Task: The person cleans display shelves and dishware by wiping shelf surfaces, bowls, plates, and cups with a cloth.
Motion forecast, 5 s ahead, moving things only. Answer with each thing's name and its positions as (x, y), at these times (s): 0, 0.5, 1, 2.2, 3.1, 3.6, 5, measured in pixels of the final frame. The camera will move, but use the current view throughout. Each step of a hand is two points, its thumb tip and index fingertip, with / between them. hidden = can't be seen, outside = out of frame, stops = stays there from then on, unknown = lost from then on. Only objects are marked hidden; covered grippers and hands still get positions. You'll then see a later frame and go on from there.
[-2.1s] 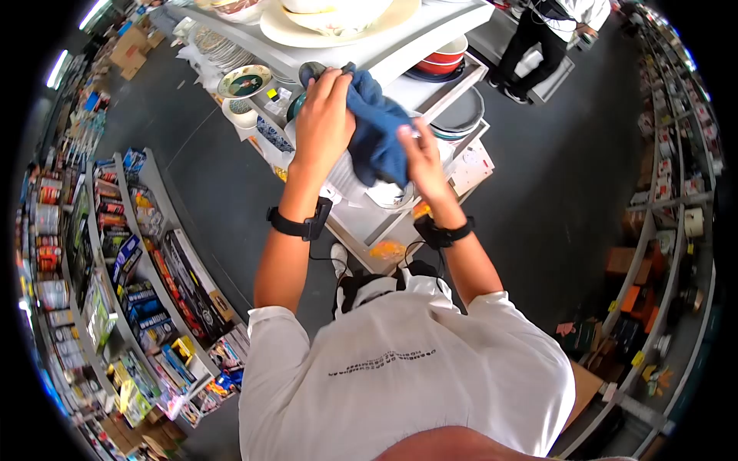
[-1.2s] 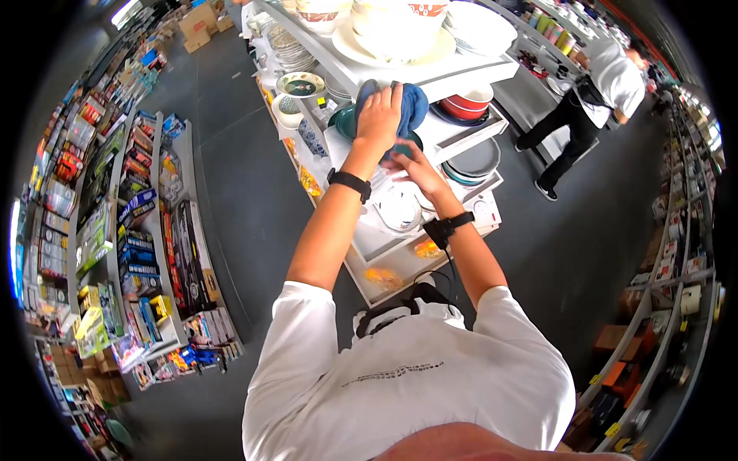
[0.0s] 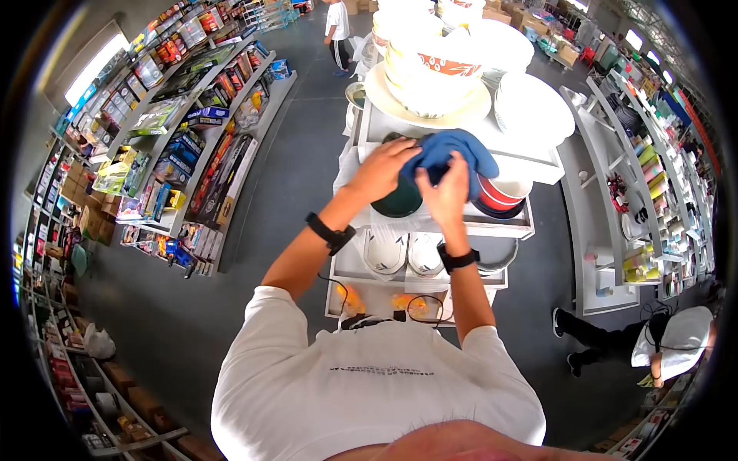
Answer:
blue and gray cloth: (452, 157) (469, 148) (430, 148) (490, 168) (535, 177) (433, 164) (422, 211)
left hand: (389, 166)/(414, 149) (389, 148)/(390, 135) (387, 155)/(387, 135) (400, 160)/(401, 141) (514, 183)/(515, 155) (402, 164)/(387, 138) (416, 219)/(417, 210)
right hand: (410, 170)/(441, 147) (458, 165)/(467, 144) (393, 164)/(406, 140) (496, 172)/(511, 148) (539, 191)/(543, 167) (561, 178)/(563, 166) (435, 288)/(434, 278)

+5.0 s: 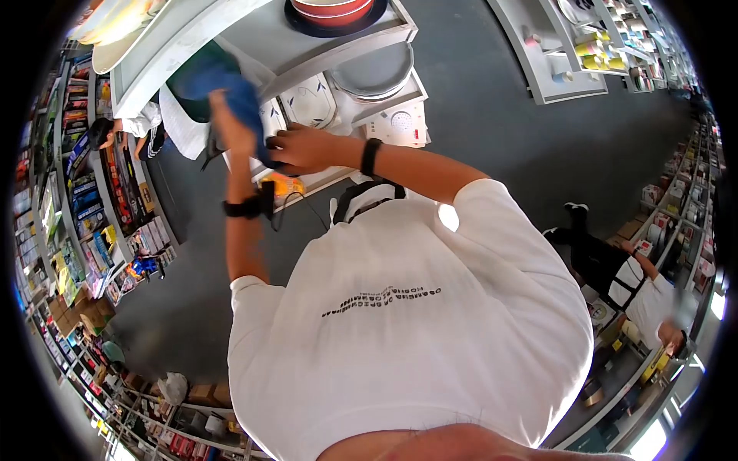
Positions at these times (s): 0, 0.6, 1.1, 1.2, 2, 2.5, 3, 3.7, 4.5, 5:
blue and gray cloth: (233, 98) (301, 88) (380, 45) (374, 40) (398, 22) (428, 13) outside outside outside outside
left hand: (242, 105)/(240, 95) (309, 83)/(293, 64) (364, 69)/(360, 44) (358, 66)/(360, 41) (418, 33)/(401, 17) (420, 11)/(407, 3) outside outside outside outside
right hand: (295, 170)/(288, 159) (322, 141)/(342, 144) (428, 42)/(405, 50) (422, 33)/(396, 40) (418, 35)/(411, 35) (446, 7)/(438, 12) outside outside outside outside

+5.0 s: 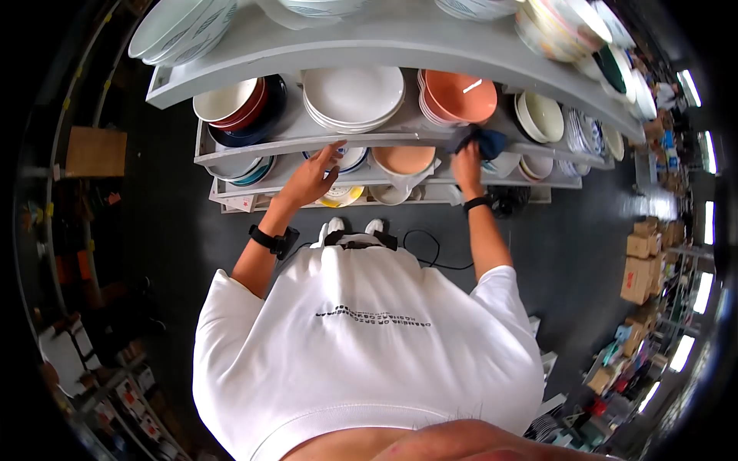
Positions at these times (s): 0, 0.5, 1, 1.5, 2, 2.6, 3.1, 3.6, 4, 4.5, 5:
blue and gray cloth: (479, 142) (451, 81) (484, 65) (389, 50) (465, 64) (452, 42) (530, 80) (511, 74) (516, 70) (497, 57) (487, 53)
left hand: (335, 173)/(343, 143) (241, 65)/(240, 49) (255, 44)/(250, 49) (260, 45)/(249, 54) (180, 86)/(185, 70) outside outside outside outside (507, 415)/outside (432, 19)/outside
right hand: (453, 153)/(459, 138) (450, 83)/(468, 71) (484, 48)/(502, 43) (370, 37)/(388, 24) (458, 65)/(473, 43) (424, 72)/(425, 33) (538, 84)/(543, 61) (506, 77)/(508, 54) (517, 85)/(522, 57) (481, 55)/(490, 43) (483, 58)/(495, 44)

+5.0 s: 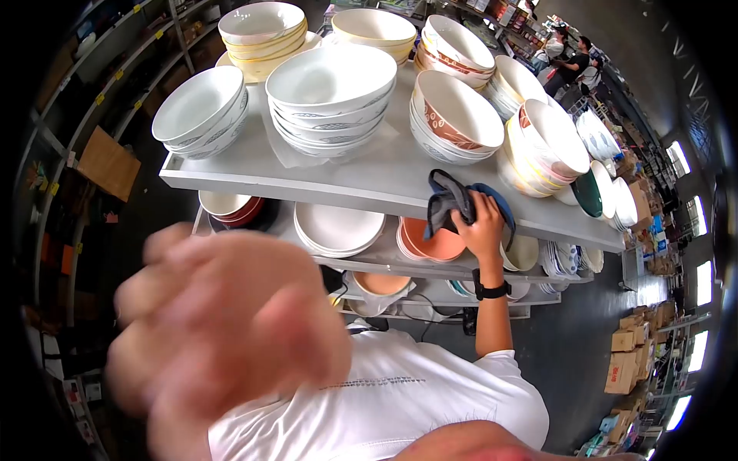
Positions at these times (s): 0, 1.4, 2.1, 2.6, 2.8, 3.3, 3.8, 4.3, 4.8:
blue and gray cloth: (461, 204) (338, 191) (358, 190) (432, 198) (356, 181) (284, 182) (468, 208) (553, 230) (431, 207)
left hand: (355, 262)/(389, 269) (308, 210)/(308, 181) (377, 228)/(382, 192) (416, 220)/(428, 183) (340, 209)/(342, 166) (269, 199)/(260, 168) (462, 228)/(460, 198) (550, 251)/(562, 226) (385, 209)/(383, 182)
right hand: (456, 210)/(471, 194) (359, 216)/(362, 191) (419, 211)/(433, 189) (444, 232)/(463, 203) (364, 212)/(377, 191) (325, 198)/(314, 177) (485, 227)/(490, 217) (563, 244)/(570, 231) (439, 221)/(452, 196)

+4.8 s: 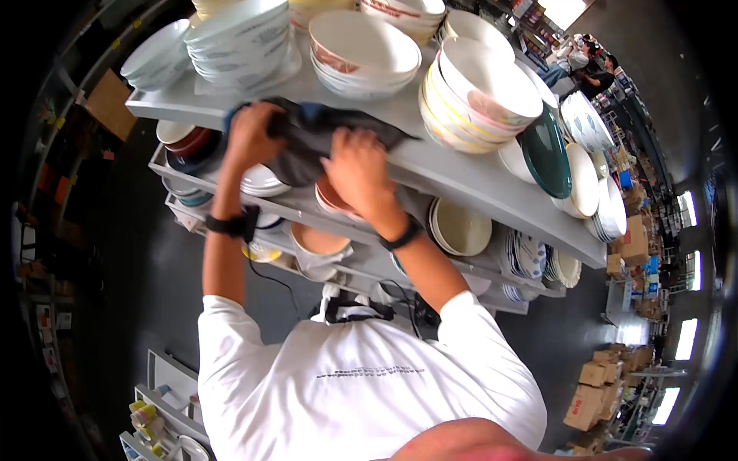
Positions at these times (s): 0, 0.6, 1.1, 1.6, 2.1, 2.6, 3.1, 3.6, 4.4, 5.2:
blue and gray cloth: (311, 136) (375, 158) (526, 219) (530, 223) (421, 172) (554, 233) (595, 270) (564, 248) (597, 266) (578, 236)
left hand: (263, 133)/(264, 107) (346, 160)/(343, 127) (522, 227)/(523, 212) (503, 228)/(525, 211) (383, 176)/(392, 143) (542, 245)/(554, 226) (589, 266)/(599, 253) (553, 244)/(569, 229) (593, 269)/(606, 257) (590, 266)/(596, 255)
right hand: (317, 151)/(334, 125) (420, 177)/(411, 160) (540, 237)/(549, 223) (525, 238)/(544, 221) (451, 196)/(459, 175) (570, 250)/(575, 241) (592, 299)/(596, 294) (544, 282)/(554, 268) (584, 302)/(579, 306) (593, 228)/(592, 218)

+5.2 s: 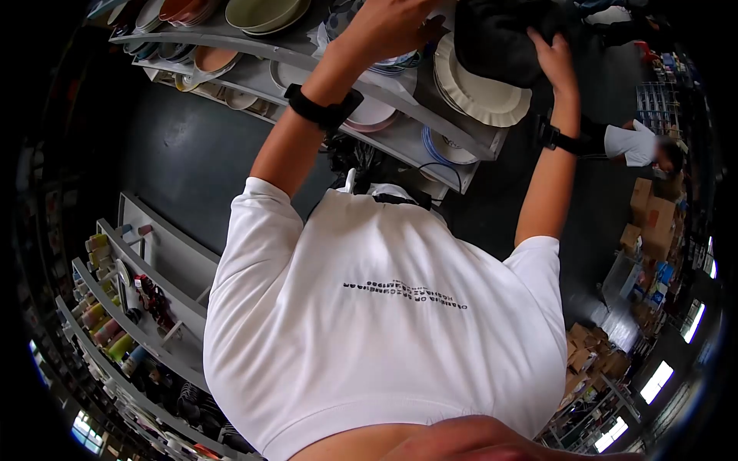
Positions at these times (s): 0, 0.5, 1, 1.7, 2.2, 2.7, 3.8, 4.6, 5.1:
blue and gray cloth: (505, 37) (511, 31) (522, 26) (531, 32) (531, 23) (521, 32) (481, 172) (447, 129) (443, 127)
white dish with blue leaf pattern: (344, 21) (344, 21) (344, 21) (344, 21) (344, 21) (344, 21) (344, 21) (360, 27) (358, 25)
left hand: (438, 15)/outside (430, 2)/outside (435, 1)/outside (434, 3)/outside (432, 1)/outside (431, 3)/outside (352, 81)/(358, 87) (334, 38)/(325, 20) (335, 42)/(329, 20)
right hand: (532, 24)/(539, 17) (522, 46)/(533, 48) (540, 13)/(539, 21) (530, 36)/(541, 60) (534, 15)/(537, 32) (529, 33)/(540, 42) (478, 171)/(498, 176) (438, 125)/(453, 130) (437, 129)/(453, 136)

